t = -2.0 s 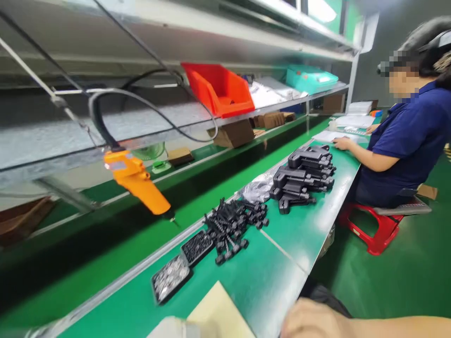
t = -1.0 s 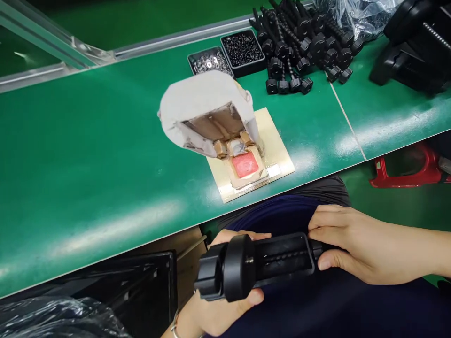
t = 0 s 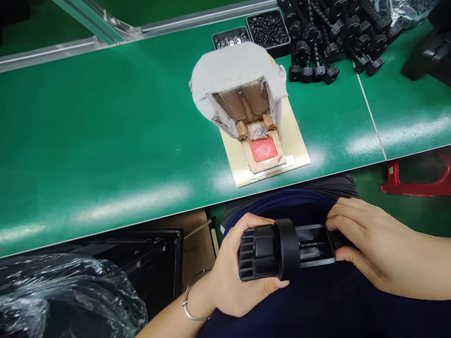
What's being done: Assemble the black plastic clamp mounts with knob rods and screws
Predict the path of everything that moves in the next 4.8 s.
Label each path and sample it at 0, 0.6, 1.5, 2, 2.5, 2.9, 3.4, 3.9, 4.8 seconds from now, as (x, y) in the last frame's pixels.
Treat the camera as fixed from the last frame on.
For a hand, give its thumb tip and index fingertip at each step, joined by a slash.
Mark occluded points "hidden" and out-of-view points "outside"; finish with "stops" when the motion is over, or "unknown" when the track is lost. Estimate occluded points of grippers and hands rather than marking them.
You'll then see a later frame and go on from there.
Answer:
black plastic clamp mount: (285, 250) (280, 247) hidden hidden hidden (320, 240) (333, 252) (318, 240) (308, 241)
black threaded knob rod: (335, 240) (335, 241) (332, 244) (329, 251) (335, 242) hidden hidden hidden hidden
left hand: (290, 283)/(280, 231) (283, 275)/(279, 228) unknown
right hand: (335, 240)/(331, 242) (334, 242)/(329, 239) (332, 241)/(334, 242) (329, 264)/(344, 263) (332, 243)/(333, 242) (350, 237)/(353, 239) (355, 226)/(352, 231) unknown

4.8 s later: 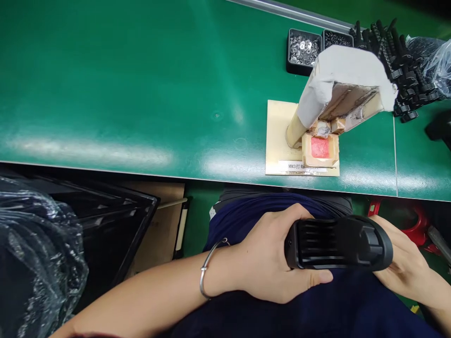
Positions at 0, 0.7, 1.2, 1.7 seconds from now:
black plastic clamp mount: (338, 243) (323, 230) stops
left hand: (333, 280)/(320, 229) (328, 266)/(307, 225) (327, 273)/(309, 226) (328, 274)/(309, 229)
right hand: (362, 249)/(369, 262) (357, 247)/(352, 240) (357, 246)/(353, 234) (356, 251)/(348, 246)

